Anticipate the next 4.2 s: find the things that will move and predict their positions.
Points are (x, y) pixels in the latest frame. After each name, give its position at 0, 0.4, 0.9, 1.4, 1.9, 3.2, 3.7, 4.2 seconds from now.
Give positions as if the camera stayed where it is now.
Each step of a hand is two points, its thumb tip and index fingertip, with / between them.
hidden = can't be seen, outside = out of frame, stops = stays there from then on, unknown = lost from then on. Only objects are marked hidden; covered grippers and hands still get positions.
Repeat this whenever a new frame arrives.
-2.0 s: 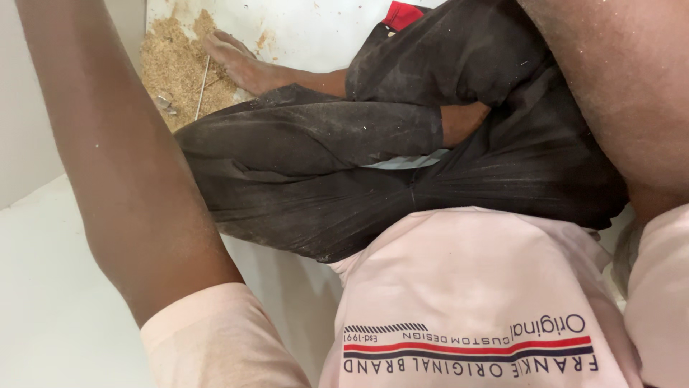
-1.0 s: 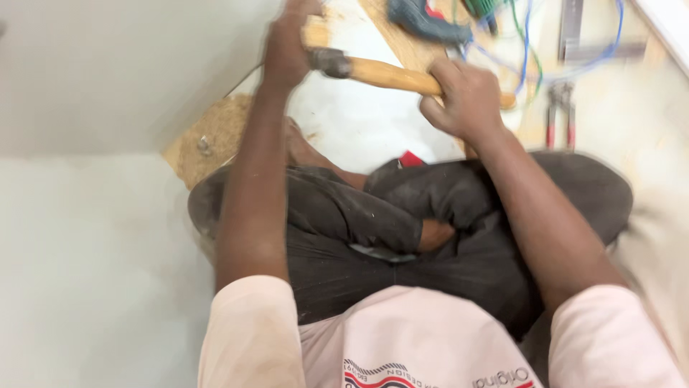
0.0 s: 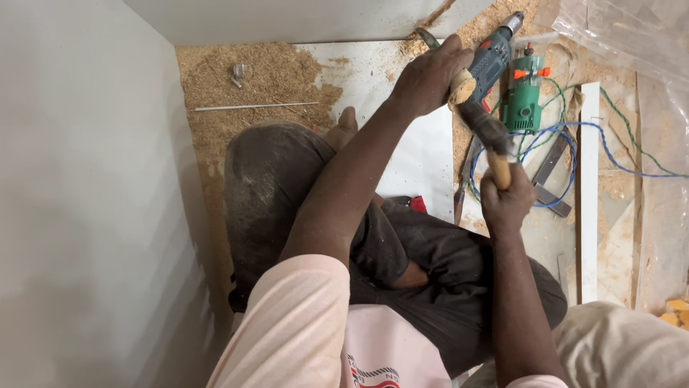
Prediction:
ball-peen hammer with wooden handle: (497, 160) (506, 145) (534, 147) (513, 137) (568, 131) (560, 106) (555, 110) (531, 99)
narrow green chisel with pale wooden handle: (444, 61) (457, 58) (464, 56) (462, 52) (463, 32) (470, 12) (472, 10) (471, 5)
left hand: (456, 78)/(463, 64) (472, 74)/(478, 60) (474, 66)/(484, 55) (467, 62)/(485, 47) (461, 42)/(481, 32) (473, 42)/(492, 1) (472, 38)/(489, 4) (474, 38)/outside
right hand: (493, 171)/(499, 166) (507, 166)/(513, 167) (515, 164)/(520, 175) (516, 163)/(523, 166) (540, 152)/(546, 163) (530, 139)/(539, 146) (519, 136)/(529, 139) (519, 134)/(535, 135)

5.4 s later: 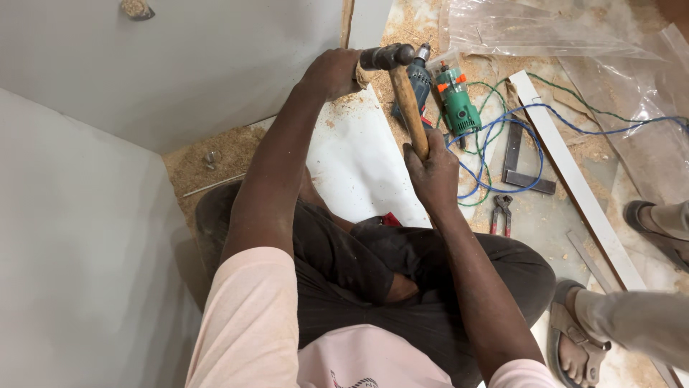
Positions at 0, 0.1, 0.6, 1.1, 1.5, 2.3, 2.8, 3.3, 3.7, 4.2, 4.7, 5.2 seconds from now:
ball-peen hammer with wooden handle: (410, 113) (413, 109) (418, 111) (403, 117) (402, 125) (401, 116) (416, 108) (406, 122) (397, 138) (400, 131) (399, 124) (408, 120)
narrow green chisel with pale wooden handle: (351, 70) (352, 70) (360, 71) (360, 77) (358, 79) (348, 68) (343, 65) (355, 89) (351, 88) (349, 84) stops
left hand: (359, 88)/(361, 60) (361, 89)/(362, 56) (366, 92)/(369, 63) (362, 95)/(365, 70) (363, 97)/(363, 78) (357, 87)/(353, 56) (358, 80)/(353, 57) (351, 97)/(362, 80) (354, 101)/(363, 80) (352, 99)/(359, 78) (351, 99)/(353, 76) (352, 99)/(353, 71)
right hand: (406, 147)/(420, 140) (407, 146)/(420, 140) (405, 146)/(414, 146) (397, 149)/(411, 144) (402, 156)/(414, 150) (395, 150)/(408, 144) (405, 150)/(415, 149) (401, 158)/(414, 151) (404, 169)/(414, 159) (408, 162)/(418, 151) (407, 160)/(416, 149) (410, 156)/(420, 145)

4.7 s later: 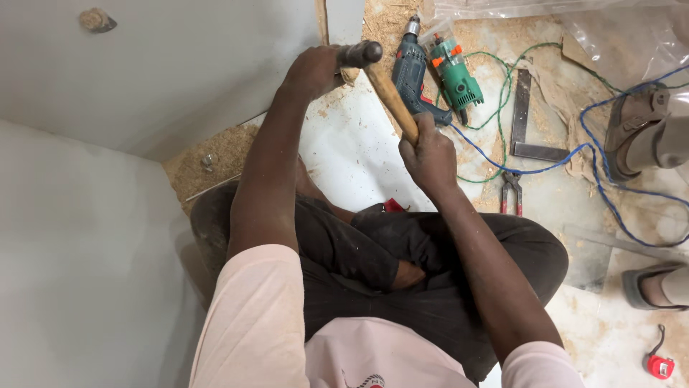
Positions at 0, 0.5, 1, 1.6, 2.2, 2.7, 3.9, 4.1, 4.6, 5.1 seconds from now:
ball-peen hammer with wooden handle: (394, 102) (401, 97) (400, 106) (403, 118) (395, 116) (414, 95) (421, 119) (426, 131) (431, 130) (407, 127)
narrow green chisel with pale wooden handle: (339, 69) (340, 65) (342, 70) (346, 72) (345, 68) (341, 59) (343, 100) (343, 95) stops
left hand: (345, 83)/(345, 59) (346, 83)/(344, 54) (347, 82)/(343, 60) (349, 86)/(357, 65) (349, 82)/(356, 57) (352, 71)/(354, 44) (358, 110)/(357, 94) (359, 104)/(352, 89) (358, 94)/(353, 79) (360, 95)/(353, 80)
right hand: (406, 139)/(414, 126) (407, 135)/(416, 121) (405, 140)/(416, 130) (416, 148)/(424, 135) (409, 148)/(417, 132) (421, 131)/(429, 118) (418, 150)/(430, 148) (423, 152)/(437, 152) (416, 144)/(421, 135) (415, 148)/(419, 143)

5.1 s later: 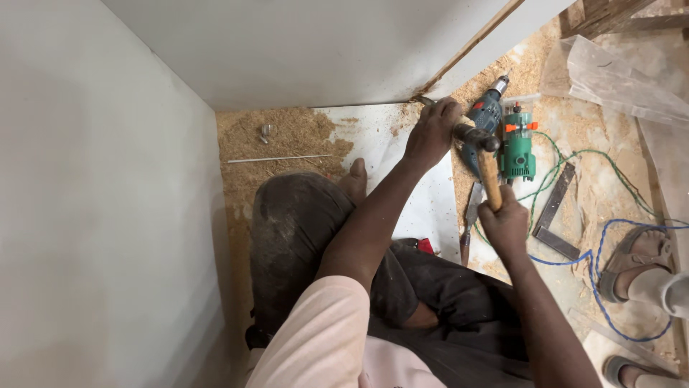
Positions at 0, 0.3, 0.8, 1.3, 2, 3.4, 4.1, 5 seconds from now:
ball-peen hammer with wooden handle: (491, 181) (494, 177) (517, 181) (495, 178) (534, 186) (503, 197) (522, 187) (486, 187)
narrow green chisel with pale wooden handle: (442, 114) (449, 112) (452, 111) (449, 110) (461, 142) (446, 113) stops
left hand: (456, 127)/(458, 110) (461, 124)/(462, 107) (464, 119)/(462, 105) (465, 119)/(458, 104) (469, 153)/(469, 137) (459, 125)/(458, 112) stops
right hand: (490, 204)/(494, 201) (491, 204)/(498, 199) (488, 200)/(493, 196) (489, 205)/(494, 202) (507, 209)/(515, 205) (488, 206)/(494, 202) (499, 206)/(506, 207) (486, 209)/(493, 202)

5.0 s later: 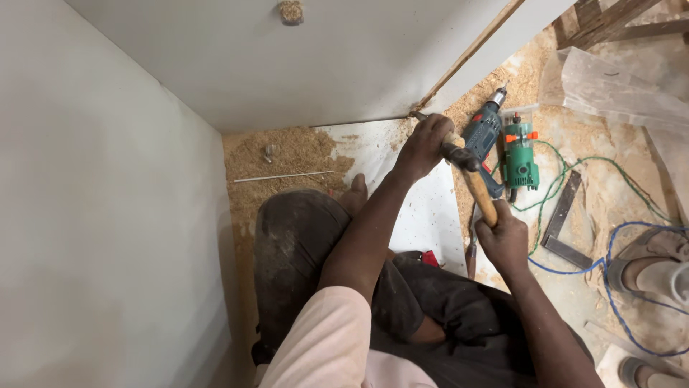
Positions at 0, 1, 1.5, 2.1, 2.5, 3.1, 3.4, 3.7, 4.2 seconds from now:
ball-peen hammer with wooden handle: (480, 196) (499, 185) (487, 176) (496, 185) (502, 185) (489, 169) (484, 166) (484, 163) (467, 154)
narrow green chisel with pale wooden handle: (436, 130) (440, 122) (448, 120) (450, 113) (462, 117) (458, 119) (456, 115) (456, 114) (445, 125)
left hand: (448, 142)/(449, 128) (451, 133)/(449, 119) (452, 125)/(447, 110) (445, 121)/(436, 100) (447, 125)/(439, 108) (438, 127)/(437, 104) (438, 125)/(437, 106) (440, 125)/(436, 101) (436, 126)/(430, 105)
right hand: (481, 218)/(488, 211) (485, 214)/(490, 207) (483, 213)/(491, 204) (484, 220)/(490, 212) (487, 220)/(494, 214) (477, 204)/(486, 200) (473, 204)/(484, 196) (472, 203)/(482, 193) (466, 198)/(473, 186)

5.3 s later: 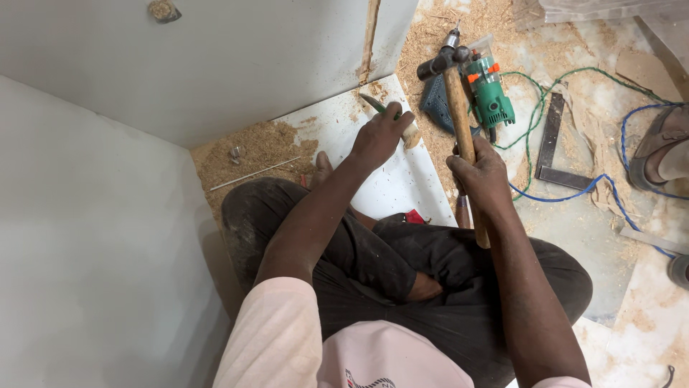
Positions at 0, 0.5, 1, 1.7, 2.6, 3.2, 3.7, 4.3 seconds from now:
ball-peen hammer with wooden handle: (462, 131) (469, 127) (452, 141) (424, 160) (569, 142) (590, 135) (500, 138) (509, 137)
narrow green chisel with pale wooden handle: (392, 116) (387, 67) (383, 112) (378, 131) (380, 140) (380, 140) hidden hidden
wide steel chisel with dark brown handle: (462, 200) (462, 200) (462, 200) (462, 200) (474, 198) (457, 162) (358, 140) (337, 169)
left hand: (394, 131)/(407, 118) (395, 73)/(396, 56) (388, 119)/(391, 122) (375, 143)/(372, 143) (470, 219)/(469, 201) (466, 184)/(453, 172) (373, 151)/(354, 138) (348, 154)/(341, 157)
right hand: (450, 160)/(456, 155) (458, 159)/(465, 156) (432, 154)/(441, 157) (410, 159)/(417, 160) (544, 147)/(551, 152) (555, 152)/(565, 155) (481, 155)/(488, 155) (487, 151)/(494, 150)

